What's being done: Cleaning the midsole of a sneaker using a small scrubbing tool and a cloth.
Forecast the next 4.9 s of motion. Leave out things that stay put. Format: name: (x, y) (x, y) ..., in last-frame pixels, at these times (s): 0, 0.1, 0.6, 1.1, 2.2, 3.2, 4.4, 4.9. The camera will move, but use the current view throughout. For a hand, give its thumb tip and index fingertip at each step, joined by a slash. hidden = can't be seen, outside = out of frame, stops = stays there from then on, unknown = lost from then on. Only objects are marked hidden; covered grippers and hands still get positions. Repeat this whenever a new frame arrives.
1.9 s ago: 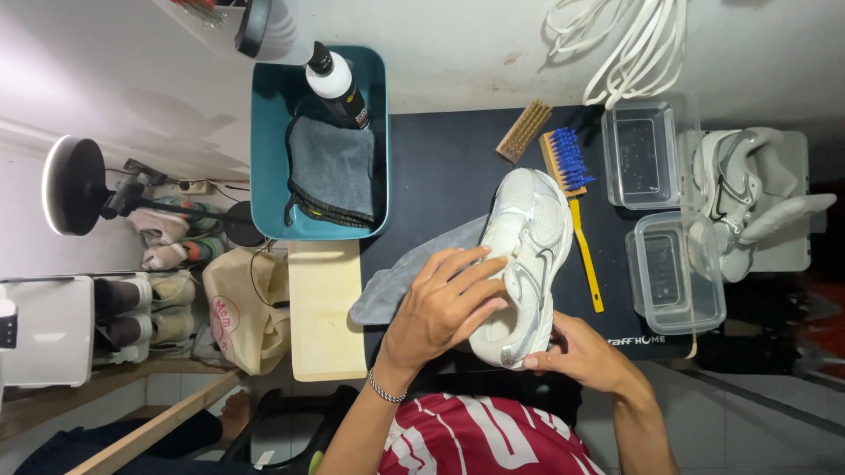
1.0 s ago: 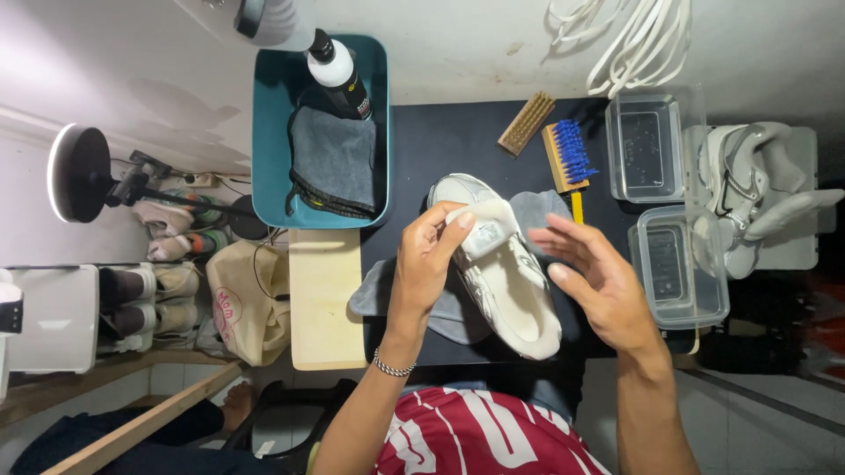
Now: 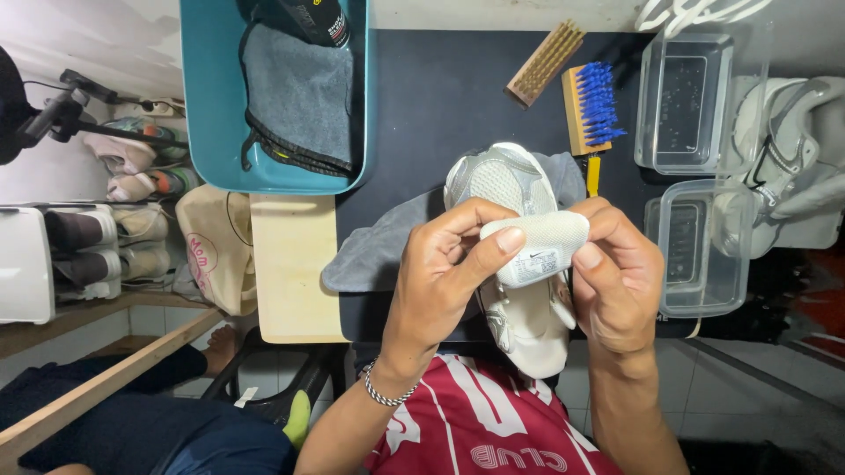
white and silver sneaker: (516, 260) (515, 260) (517, 260) (517, 263) (521, 265) (527, 266) stops
left hand: (519, 234)/(529, 238) (521, 235)/(530, 238) (530, 242)/(534, 240) (531, 246)/(537, 241) (538, 250)/(543, 245) (547, 254)/(549, 247) (557, 252)/(557, 245) (553, 251)/(556, 248)
right hand: (579, 249)/(567, 253) (579, 248)/(567, 254) (585, 250)/(572, 256) (584, 251)/(568, 256) (586, 251)/(570, 254) (594, 252)/(575, 253) stops

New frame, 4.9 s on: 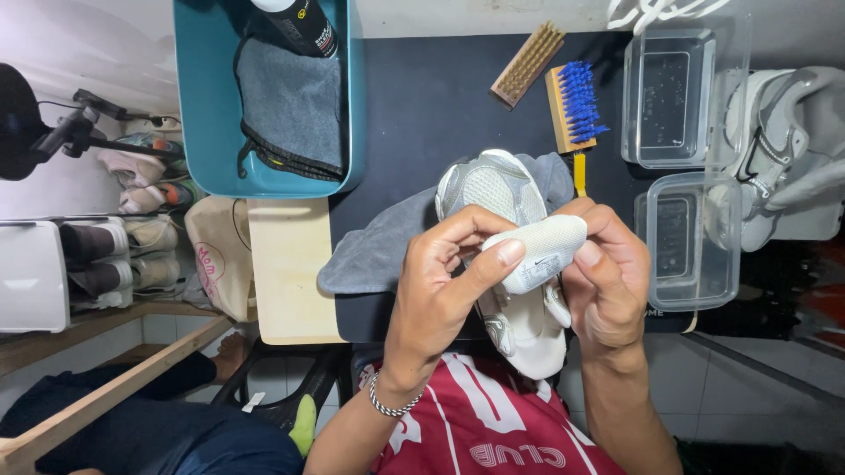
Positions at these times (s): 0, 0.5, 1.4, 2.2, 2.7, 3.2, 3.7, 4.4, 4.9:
white and silver sneaker: (511, 264) (511, 269) (513, 269) (510, 266) (507, 264) (501, 259) (491, 248) stops
left hand: (522, 245)/(529, 243) (524, 256)/(528, 249) (523, 250)/(532, 243) (517, 246)/(524, 235) (509, 242)/(520, 230) (502, 233)/(511, 221) (511, 275)/(477, 215) (474, 306)/(494, 280) (484, 312)/(487, 280)
right hand: (578, 248)/(561, 250) (578, 252)/(558, 252) (582, 251)/(564, 253) (580, 245)/(565, 248) (580, 242)/(565, 245) (549, 274)/(552, 231) (512, 254)/(520, 206) (540, 256)/(537, 232) (503, 293)/(531, 235)

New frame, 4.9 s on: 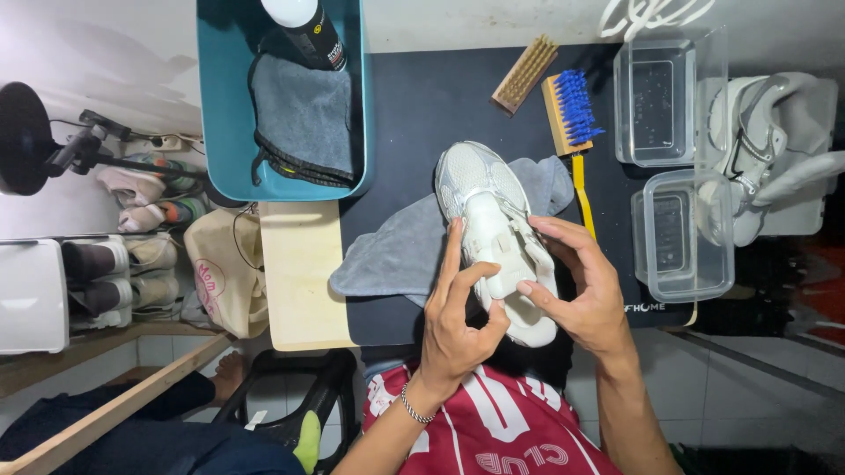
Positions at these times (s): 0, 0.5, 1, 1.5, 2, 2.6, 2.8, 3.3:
white and silver sneaker: (496, 243) (489, 256) (486, 295) (493, 270) (505, 216) (488, 182) stops
left hand: (497, 302)/(499, 269) (450, 299)/(435, 290) (384, 277)/(390, 254) (326, 274)/(379, 235) (486, 260)/(434, 159) (462, 186)/(429, 131) (469, 185)/(428, 127) (466, 185)/(424, 121)
right hand: (515, 282)/(539, 225) (554, 289)/(556, 231) (572, 249)/(554, 180) (588, 282)/(582, 250) (510, 309)/(540, 259) (490, 287)/(516, 248) (493, 286)/(515, 250) (488, 287)/(498, 254)

